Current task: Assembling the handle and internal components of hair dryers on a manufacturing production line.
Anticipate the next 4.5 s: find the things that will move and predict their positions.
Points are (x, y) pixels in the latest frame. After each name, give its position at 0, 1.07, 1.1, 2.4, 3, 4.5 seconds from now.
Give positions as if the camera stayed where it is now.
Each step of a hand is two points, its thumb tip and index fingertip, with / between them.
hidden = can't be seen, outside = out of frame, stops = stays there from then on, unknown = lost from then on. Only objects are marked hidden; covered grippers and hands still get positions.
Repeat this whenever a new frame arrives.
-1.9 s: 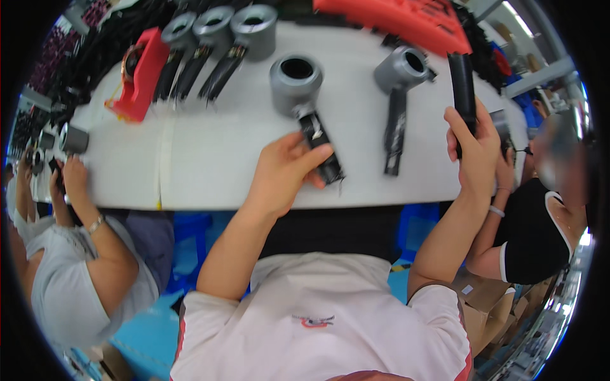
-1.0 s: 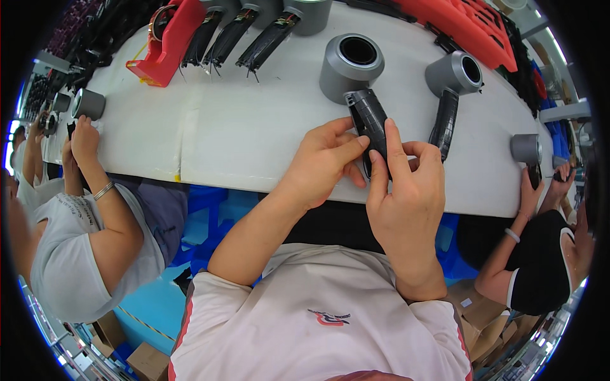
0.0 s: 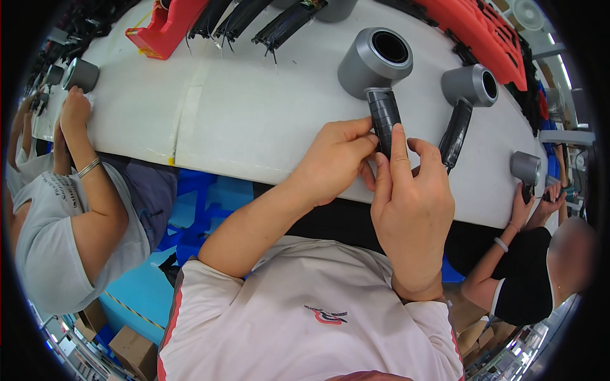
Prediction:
gray hair dryer with black handle: (378, 88) (369, 90) (368, 91) (385, 177) (330, 200) (484, 140)
black plastic handle cover: (387, 127) (375, 146) (372, 148) (377, 199) (328, 246) (454, 167)
left hand: (377, 135)/(393, 133) (375, 153)/(374, 115) (371, 157)/(370, 111) (361, 228)/(363, 198) (320, 257)/(325, 235) (464, 166)/(456, 160)
right hand: (389, 160)/(400, 129) (379, 187)/(410, 145) (373, 193)/(406, 150) (371, 213)/(386, 196) (324, 220)/(327, 219) (388, 248)/(398, 250)

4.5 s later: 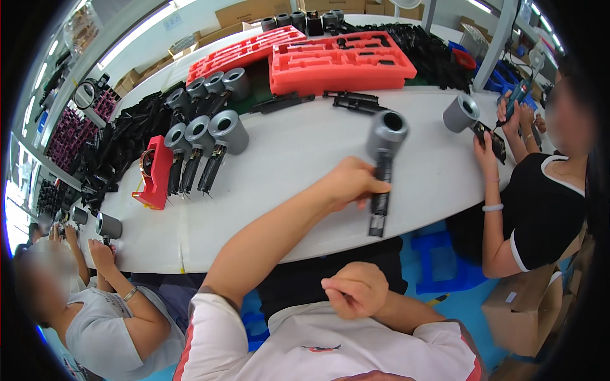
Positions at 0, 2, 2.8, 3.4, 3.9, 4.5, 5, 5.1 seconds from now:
gray hair dryer with black handle: (384, 155) (422, 138) stops
black plastic handle cover: (380, 193) (419, 170) stops
gray hair dryer with black handle: (222, 145) (221, 147) (282, 138) (311, 179) (288, 180) (294, 177) stops
small black cylindrical motor: hidden hidden hidden hidden (279, 219) (268, 213) (273, 210) (274, 208)
left hand: (386, 187)/(381, 187) (226, 166)/(215, 156) (273, 154)/(284, 148) (310, 201)/(321, 201) (287, 242)/(259, 201) (281, 221)/(267, 200) (285, 218)/(273, 195) (285, 217)/(275, 192)

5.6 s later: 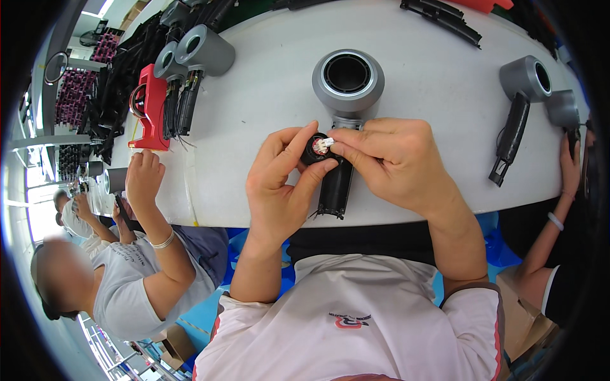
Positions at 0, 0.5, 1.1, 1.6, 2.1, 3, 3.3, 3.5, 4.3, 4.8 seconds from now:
gray hair dryer with black handle: (347, 114) (347, 114) (347, 114) (347, 114) (347, 114) (347, 121) (354, 123) (353, 123) (267, 149) (256, 160)
small black cylindrical motor: (318, 150) (319, 148) (318, 145) (316, 143) (324, 140) (348, 175) (357, 181) (355, 181) (307, 213) (297, 220)
left hand: (329, 162)/(317, 123) (329, 160)/(320, 119) (323, 156)/(317, 118) (319, 154)/(315, 119) (328, 151)/(322, 116) (329, 156)/(348, 148) (339, 165)/(357, 156) (342, 167)/(358, 160) (283, 217)/(322, 162) (271, 225)/(302, 174)
right hand: (343, 148)/(338, 137) (343, 149)/(338, 139) (342, 147)/(336, 134) (338, 143)/(340, 137) (344, 136)/(342, 131) (368, 194)/(359, 162) (373, 199)/(361, 171) (371, 201)/(357, 173) (368, 201)/(360, 183) (344, 218)/(330, 212)

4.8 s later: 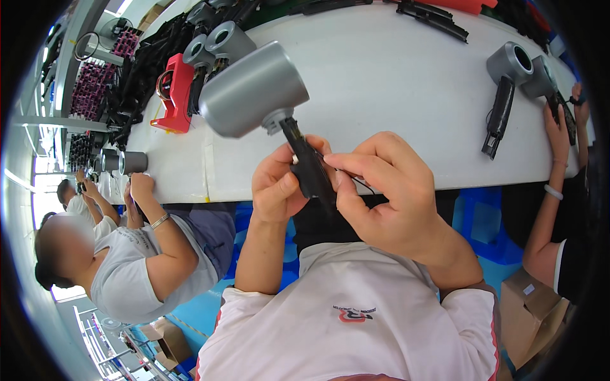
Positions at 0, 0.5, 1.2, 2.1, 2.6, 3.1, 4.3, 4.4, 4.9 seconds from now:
gray hair dryer with black handle: (275, 117) (297, 106) (309, 105) (303, 104) (304, 103) (313, 102) (319, 104) (322, 104) (324, 105)
small black cylindrical motor: (307, 177) (316, 150) (326, 154) (332, 143) (337, 140) (349, 140) (355, 141) (358, 142) (360, 143)
left hand: (283, 180)/(313, 138) (300, 139)/(323, 123) (309, 143)/(336, 130) (327, 134)/(337, 134) (332, 127)/(340, 130) (348, 129)/(353, 131) (360, 135)/(360, 135) (362, 137)/(363, 135) (365, 138)/(366, 137)
right hand: (349, 173)/(337, 161) (356, 183)/(350, 175) (370, 181)/(366, 180) (359, 180)/(360, 175) (378, 172)/(375, 158) (367, 191)/(361, 183) (371, 184)/(375, 179) (373, 181)/(378, 176) (381, 180)/(384, 177)

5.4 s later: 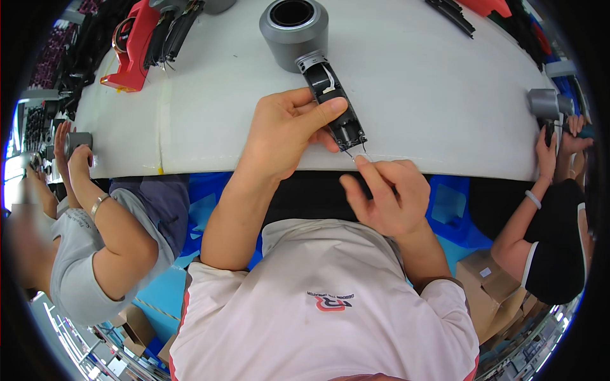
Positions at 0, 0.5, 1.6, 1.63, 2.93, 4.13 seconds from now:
gray hair dryer with black handle: (309, 60) (308, 62) (333, 59) (333, 62) (331, 64) (338, 61)
small black cylindrical motor: (336, 110) (333, 111) (347, 113) (347, 116) (345, 117) hidden
black plastic handle cover: (450, 16) (450, 16) (432, 67) (432, 75) (411, 118) (346, 101)
left hand: (343, 99)/(344, 102) (339, 103)/(341, 107) (359, 113)/(356, 115) (360, 112)/(356, 114) (351, 115)/(353, 105) (349, 116)/(362, 103)
right hand: (352, 172)/(360, 157) (356, 166)/(358, 153) (445, 64)/(440, 56) (445, 72)/(439, 65) (433, 128)/(403, 110) (363, 132)/(365, 92)

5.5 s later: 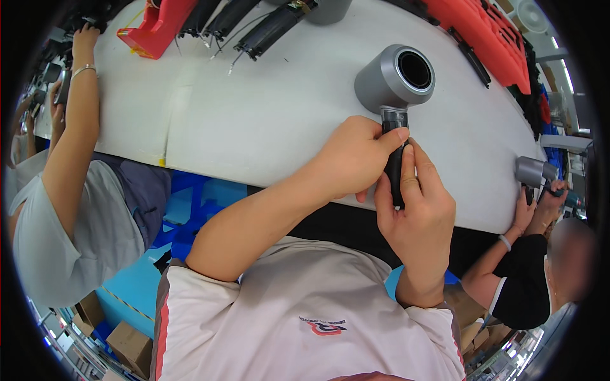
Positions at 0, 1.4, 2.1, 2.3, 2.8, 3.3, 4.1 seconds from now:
gray hair dryer with black handle: (394, 107) (332, 100) (361, 98) (428, 98) (495, 138) (495, 130) (496, 129)
black plastic handle cover: (396, 152) (362, 173) (377, 168) (418, 159) (475, 165) (478, 156) (474, 155)
left hand: (403, 129)/(393, 160) (313, 150)/(356, 110) (358, 144)/(381, 123) (427, 133)/(417, 141) (490, 149)/(478, 151) (496, 146)/(478, 145) (487, 158)/(475, 150)
right hand: (389, 176)/(408, 143) (369, 213)/(419, 187) (377, 207)/(421, 177) (406, 192)/(440, 172) (464, 170)/(486, 171) (468, 201)/(485, 201) (433, 180)/(441, 177)

